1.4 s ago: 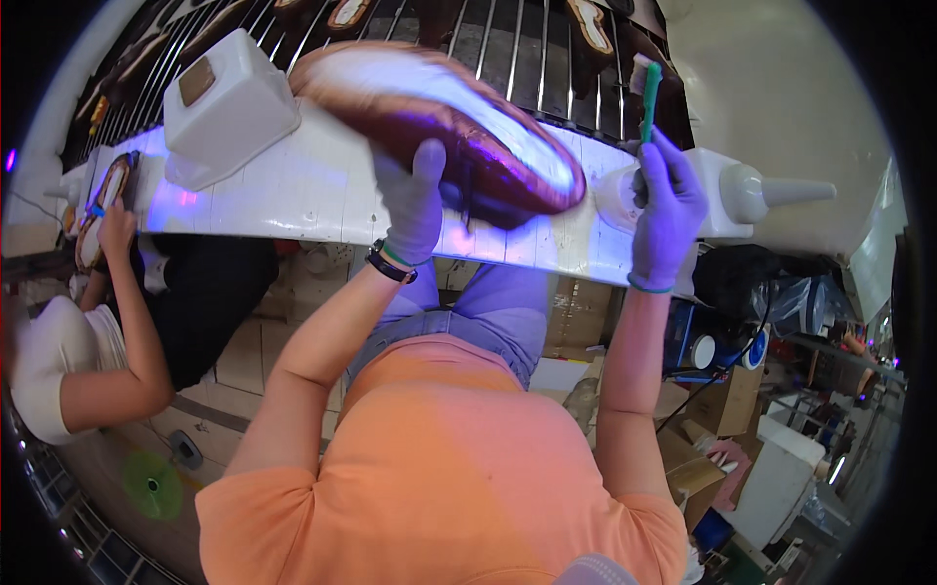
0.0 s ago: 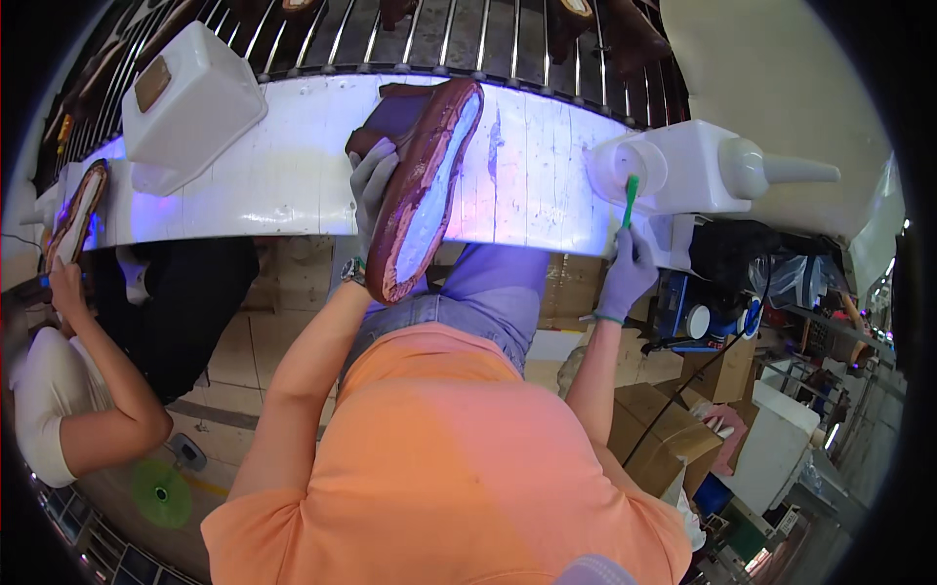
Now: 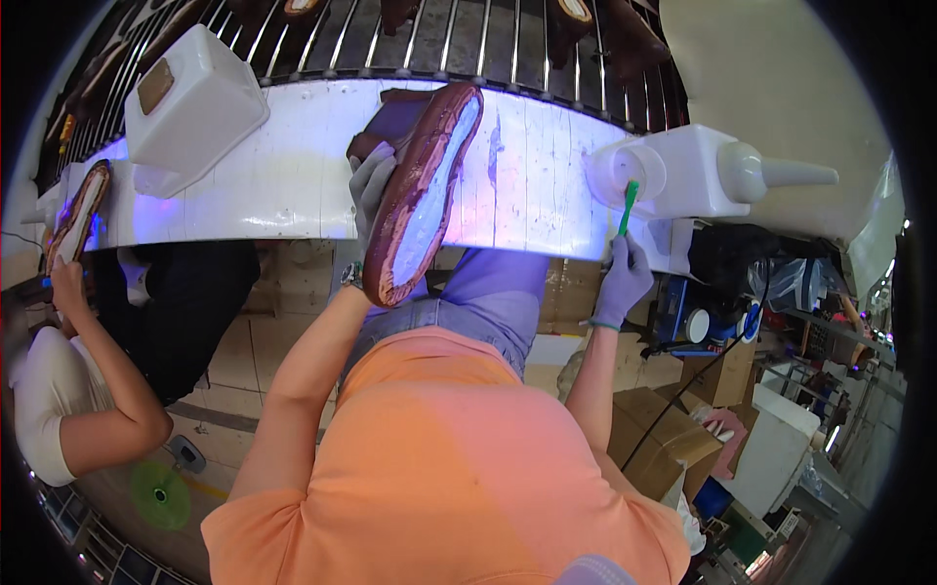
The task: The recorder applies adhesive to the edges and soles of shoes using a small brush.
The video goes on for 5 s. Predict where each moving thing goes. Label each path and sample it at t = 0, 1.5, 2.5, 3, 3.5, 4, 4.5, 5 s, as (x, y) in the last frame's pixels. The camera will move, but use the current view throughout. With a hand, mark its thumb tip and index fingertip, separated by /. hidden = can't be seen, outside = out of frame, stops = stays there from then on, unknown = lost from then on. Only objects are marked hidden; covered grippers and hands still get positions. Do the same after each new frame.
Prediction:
brown leather ankle boot: (419, 187) (546, 16) stops
brown leather ankle boot: hidden (620, 34) (357, 163) (406, 222) (416, 229) (462, 237) (467, 236) (474, 234)
green toothbrush: (627, 214) hidden (620, 225) (634, 196) (630, 192) (623, 156) (514, 255) (535, 146)
left hand: (429, 213)/(396, 181) (381, 119)/(393, 104) (420, 176)/(394, 141) (394, 226)/(416, 194) (367, 202)/(432, 182) (475, 251)/(446, 198) (486, 239)/(446, 213) (483, 236)/(461, 218)
right hand: (621, 234)/(624, 225) (613, 46)/(631, 56) (661, 203)/(674, 200) (634, 221)/(644, 217) (639, 213)/(638, 215) (621, 189)/(608, 174) (529, 282)/(531, 254) (552, 175)/(556, 170)

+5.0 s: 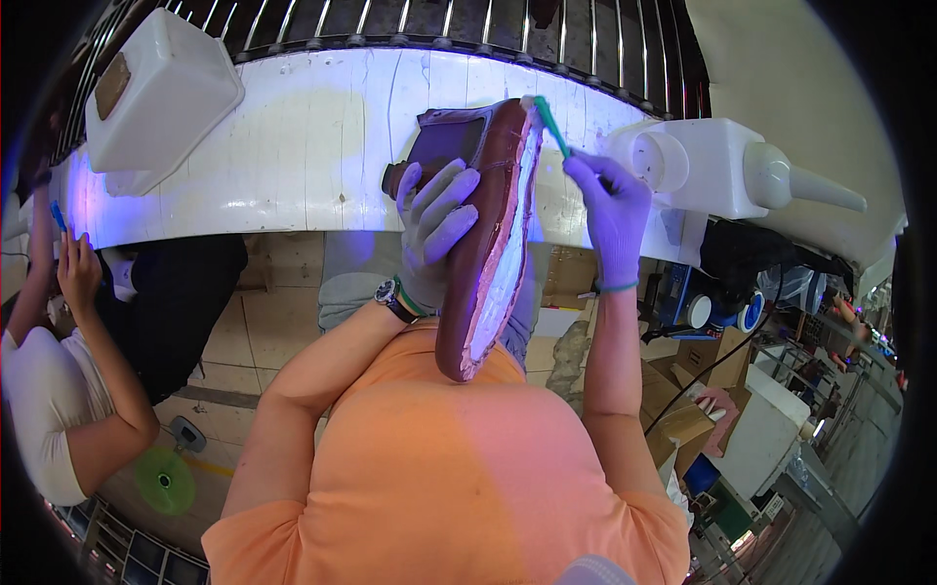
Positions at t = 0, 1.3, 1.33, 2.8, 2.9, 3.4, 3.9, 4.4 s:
brown leather ankle boot: (483, 231) (479, 233) (479, 233) (518, 214) (522, 220) (533, 148) (465, 161) (458, 240)
green toothbrush: (553, 130) (528, 279) (519, 306) (618, 249) (563, 322) (626, 145) (671, 201) (659, 185)
left hand: (492, 231)/(470, 216) (495, 214)/(479, 169) (495, 214)/(480, 168) (505, 274)/(560, 172) (496, 284)/(563, 170) (478, 216)/(551, 139) (415, 103)/(461, 114) (413, 180)/(463, 188)
right hand: (569, 162)/(572, 155) (560, 297)/(555, 268) (558, 315)/(551, 285) (623, 286)/(639, 250) (614, 323)/(624, 295) (655, 185)/(658, 152) (669, 222)/(678, 214) (660, 210)/(653, 204)

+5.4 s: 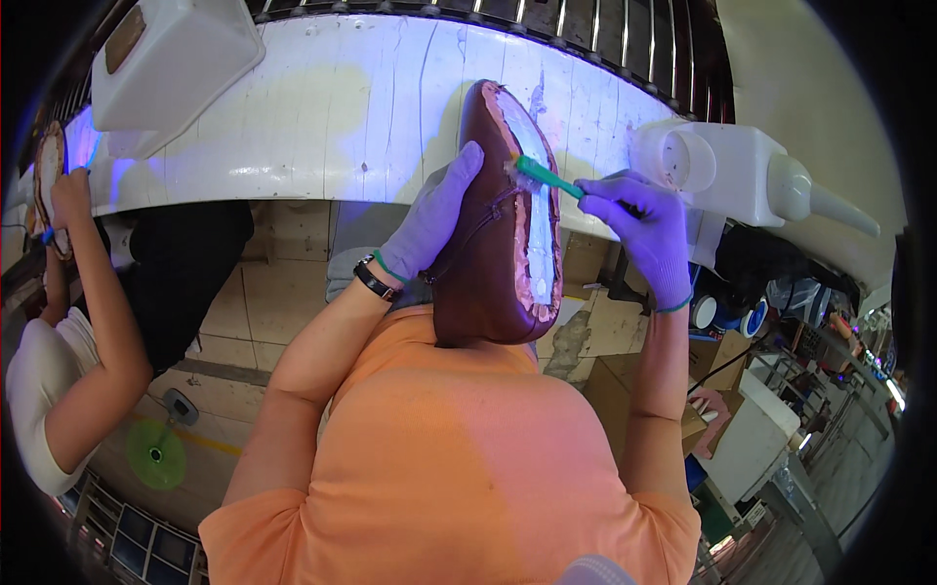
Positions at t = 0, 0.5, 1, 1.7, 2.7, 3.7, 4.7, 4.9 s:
brown leather ankle boot: (498, 219) (488, 217) (493, 221) (499, 223) (499, 234) (504, 338) (491, 248) (499, 235)
green toothbrush: (553, 178) (511, 82) (515, 94) (557, 194) (575, 296) (583, 305) (609, 305) (596, 236)
left hand: (472, 146)/(494, 154) (478, 148)/(505, 165) (476, 147)/(504, 158) (478, 150)/(502, 154) (482, 146)/(507, 152) (600, 338)/(607, 309) (494, 109)/(524, 128) (487, 104)/(523, 127)
right hand: (585, 203)/(583, 190) (552, 107)/(553, 101) (561, 115)/(559, 105) (595, 219)/(591, 203) (614, 278)/(606, 256) (622, 252)/(606, 224) (634, 272)/(630, 241) (638, 217)/(635, 192)

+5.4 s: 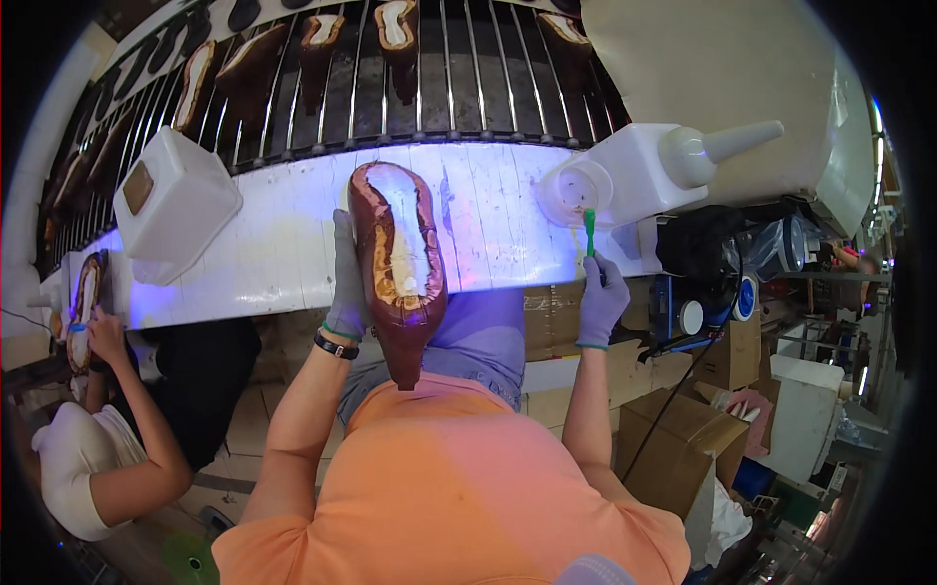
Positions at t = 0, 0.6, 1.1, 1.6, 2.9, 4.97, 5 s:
brown leather ankle boot: (397, 260) (382, 256) (469, 240) (483, 46) (466, 51) stops
green toothbrush: (590, 237) (582, 229) (579, 202) (579, 202) (536, 246) (469, 223) (469, 223)
white plastic nozzle cap: (709, 151) (709, 151) (709, 151) (709, 151) (709, 151) (709, 243) (676, 249)
left hand: (335, 224)/(393, 208) (321, 220)/(378, 209) (412, 203)/(439, 201) (355, 201)/(366, 189) (302, 183)/(325, 175) (292, 245)/(314, 243) (294, 244)/(316, 243)
right hand: (589, 260)/(593, 253) (571, 255)/(577, 247) (455, 310)/(484, 272) (468, 84)/(500, 68) (517, 255)/(519, 252) (731, 221)/(749, 201) (696, 234)/(714, 213)

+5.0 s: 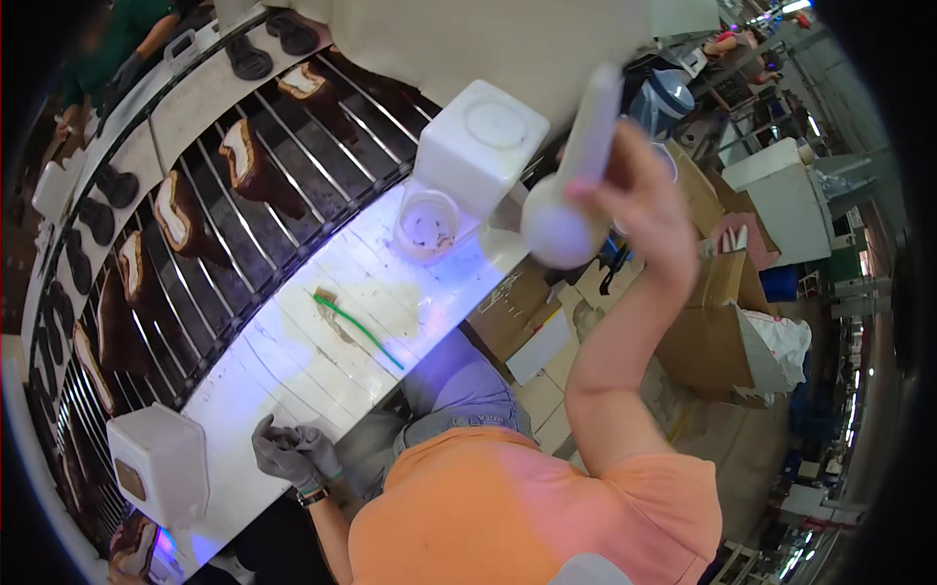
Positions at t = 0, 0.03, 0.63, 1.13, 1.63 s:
white plastic nozzle cap: (574, 190) (548, 214) (532, 206) (538, 199) (535, 207)
right hand: (575, 166)/(585, 119) (550, 200)/(559, 156) (537, 205)/(554, 186) (483, 223)/(495, 203) (448, 177)/(446, 175)

